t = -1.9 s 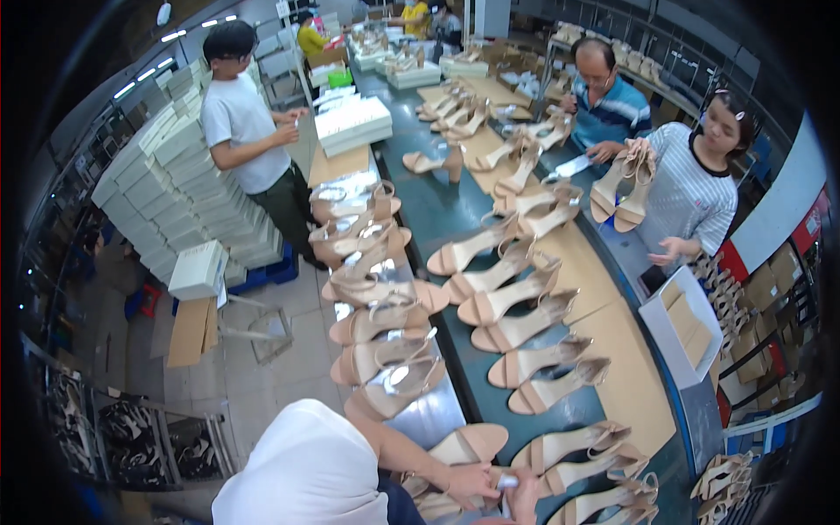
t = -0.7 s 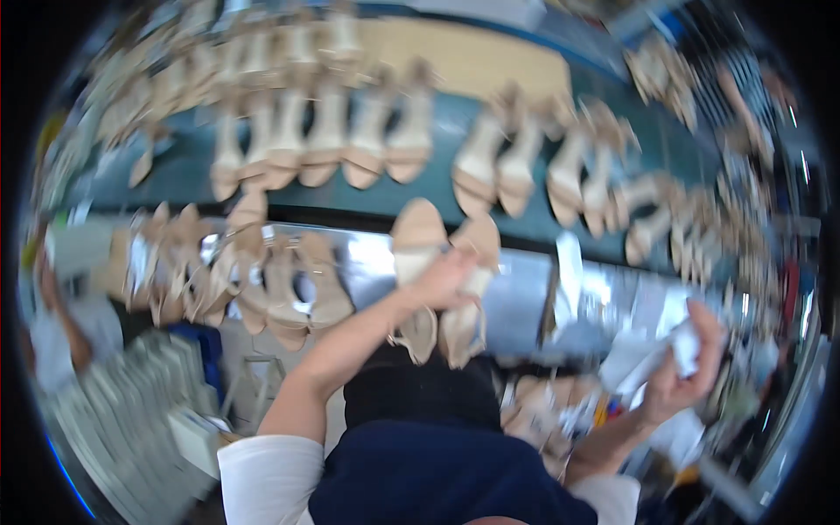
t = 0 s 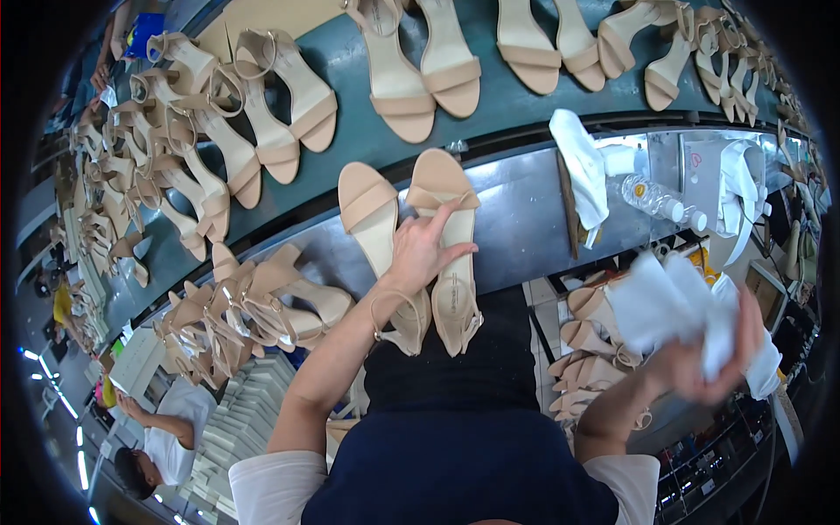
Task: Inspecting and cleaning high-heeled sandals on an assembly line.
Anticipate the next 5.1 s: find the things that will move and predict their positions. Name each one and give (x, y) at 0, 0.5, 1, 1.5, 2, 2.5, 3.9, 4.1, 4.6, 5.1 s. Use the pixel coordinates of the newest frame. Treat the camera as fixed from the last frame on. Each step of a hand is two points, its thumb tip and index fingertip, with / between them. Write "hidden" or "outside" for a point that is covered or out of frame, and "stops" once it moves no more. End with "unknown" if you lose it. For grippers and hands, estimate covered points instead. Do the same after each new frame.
beige high-heeled sandal: (377, 245) (384, 248) (383, 281) (392, 285) (387, 240) (374, 259) (353, 238) (361, 281) (379, 282) (378, 274)
beige high-heeled sandal: (450, 243) (454, 231) (487, 242) (495, 250) (495, 209) (490, 200) (452, 190) (468, 219) (478, 224) (476, 217)
white cleaning cloth: (672, 308) (606, 194) stops
left hand: (473, 252)/(459, 203) (385, 274)/(379, 257) (380, 264)/(414, 243) (388, 268)/(422, 246) (418, 286)/(372, 226) (428, 280)/(365, 221) (342, 204)/(362, 176) (329, 204)/(378, 187) (309, 209)/(392, 189) (323, 199)/(390, 185)
right hand: (699, 305)/(741, 286) (468, 266)/(473, 231) (502, 234)/(446, 227) (508, 245)/(453, 231) (488, 281)/(522, 193) (490, 255)/(516, 183) (469, 178)/(453, 176) (474, 168)/(451, 177) (483, 173)/(461, 177) (479, 166)/(456, 171)

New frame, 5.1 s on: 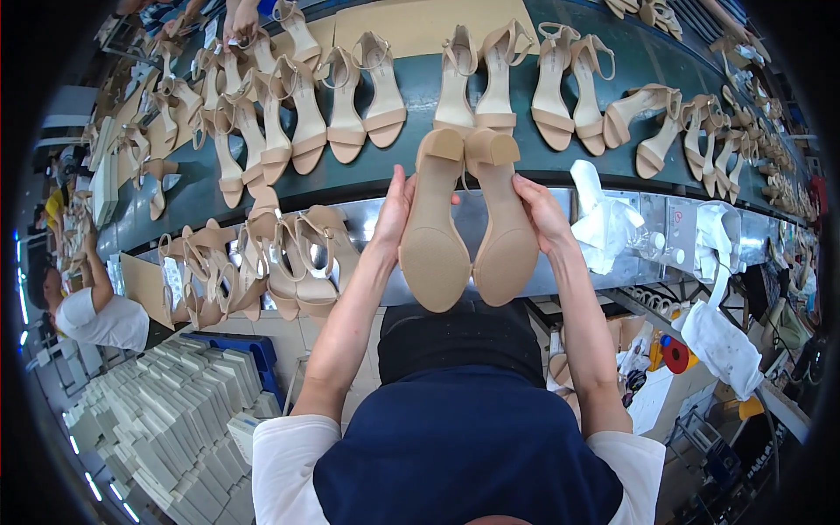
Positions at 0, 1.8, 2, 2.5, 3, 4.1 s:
beige high-heeled sandal: (434, 220) (473, 253) (464, 273) (430, 355) (427, 409) (377, 397)
beige high-heeled sandal: (504, 219) (495, 280) (486, 295) (481, 372) (481, 433) (423, 442)
left hand: (400, 165)/(450, 174) (475, 284)/(480, 224) (467, 304)/(473, 244) (432, 346)/(449, 315) (413, 381)/(448, 389) (359, 366)/(409, 371)
right hand: (515, 178)/(496, 182) (517, 242)/(499, 230) (510, 257)/(493, 244) (501, 331)/(488, 317) (504, 394)/(488, 376) (443, 403)/(438, 388)

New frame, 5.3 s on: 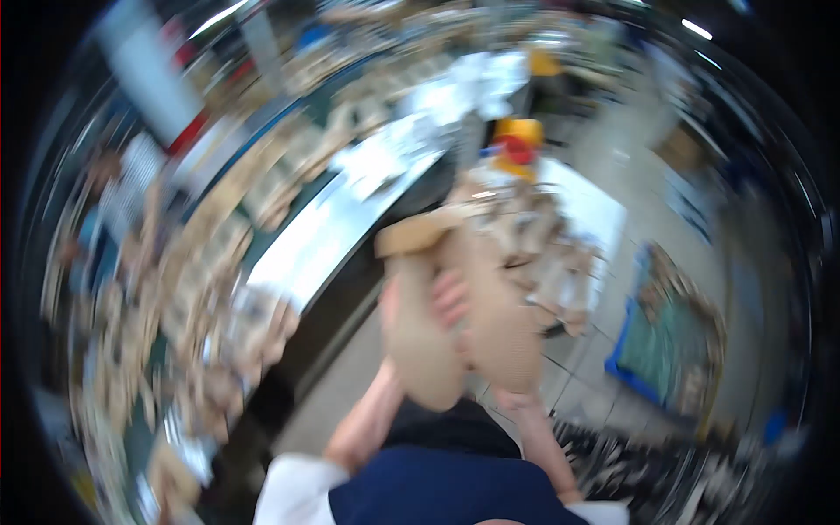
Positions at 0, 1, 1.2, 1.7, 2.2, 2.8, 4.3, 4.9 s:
beige high-heeled sandal: (417, 315) (451, 329) (459, 336) (470, 346) (477, 381) (450, 407) (374, 290) (377, 302)
beige high-heeled sandal: (496, 308) (596, 392) (661, 467) (710, 516) (729, 505) hidden hidden hidden
left hand: (392, 282)/(445, 279) (467, 323)/(467, 310) (476, 334)/(481, 319) (488, 342)/(493, 329) (511, 341)/(512, 338) (449, 399)/(430, 400) (267, 232)/(248, 215) (285, 247)/(275, 249)
right hand: (499, 374)/(489, 329) (545, 422)/(551, 408) (585, 487)/(601, 474) outside (685, 505)/(705, 490) (480, 453)/(487, 431) (388, 316)/(388, 316) (395, 333)/(395, 330)

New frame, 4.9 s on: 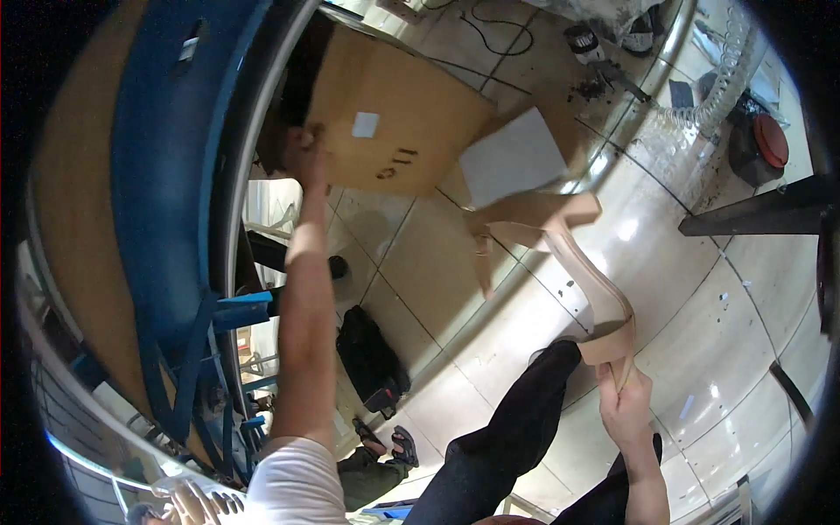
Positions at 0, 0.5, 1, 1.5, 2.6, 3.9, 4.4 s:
beige high-heeled sandal: hidden hidden hidden (157, 383) hidden (195, 312) (160, 331)
beige high-heeled sandal: hidden hidden hidden (152, 356) hidden (189, 79) (157, 73)
left hand: (325, 125)/(310, 133) (409, 173)/(366, 165) (559, 429)/(540, 379) (143, 352)/(151, 349) unknown
right hand: (604, 370)/(605, 358) (428, 261)/(448, 230) unknown

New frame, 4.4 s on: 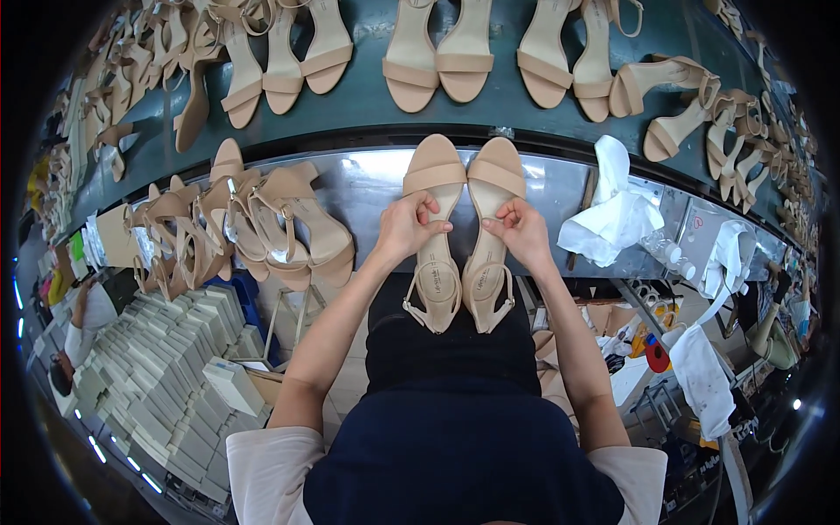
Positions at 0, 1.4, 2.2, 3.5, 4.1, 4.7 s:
beige high-heeled sandal: (192, 108) (192, 108) (192, 108) (192, 108) (192, 108) (202, 93)
left hand: (447, 232)/(427, 217) (453, 215)/(434, 199) (479, 220)/(492, 178) (483, 213)/(488, 191) (182, 145)/(171, 125) (211, 151)/(212, 121)
right hand: (484, 224)/(502, 222) (476, 210)/(497, 196) (498, 183)/(525, 175) (587, 166)/(587, 163) (538, 238)/(540, 223) (512, 267)/(518, 254)

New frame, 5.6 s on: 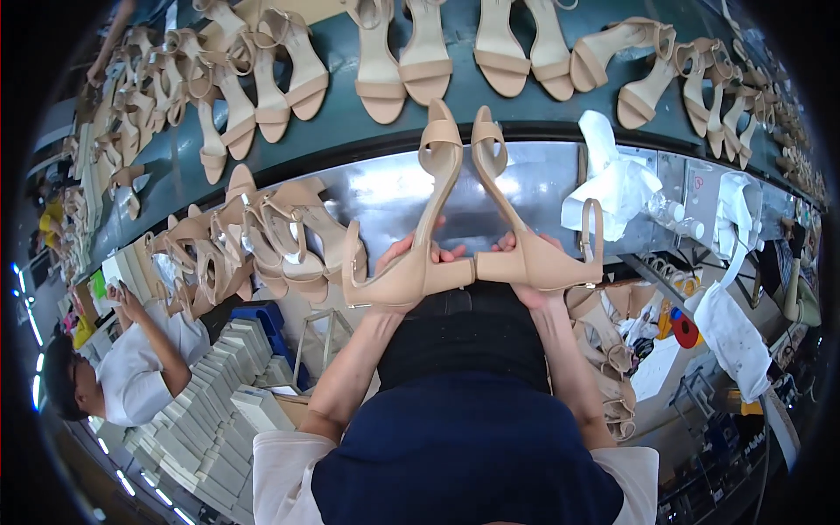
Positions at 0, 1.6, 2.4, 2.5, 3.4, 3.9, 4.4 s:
beige high-heeled sandal: (423, 236) (437, 198) stops
beige high-heeled sandal: (520, 234) (640, 456) (692, 405) (691, 407) (579, 371) (566, 341) (567, 322)
left hand: (412, 234)/(441, 220) (355, 186)/(369, 175) (515, 309)/(521, 296) (523, 311)/(529, 300) (595, 358)/(573, 372) (566, 318)/(548, 340) (545, 292)/(538, 322)
right hand: (536, 237)/(502, 213) (640, 460)/(650, 444) (690, 411)/(693, 401) (690, 412)/(693, 402) (590, 387)/(596, 354) (579, 353)/(575, 318) (582, 335)/(571, 298)

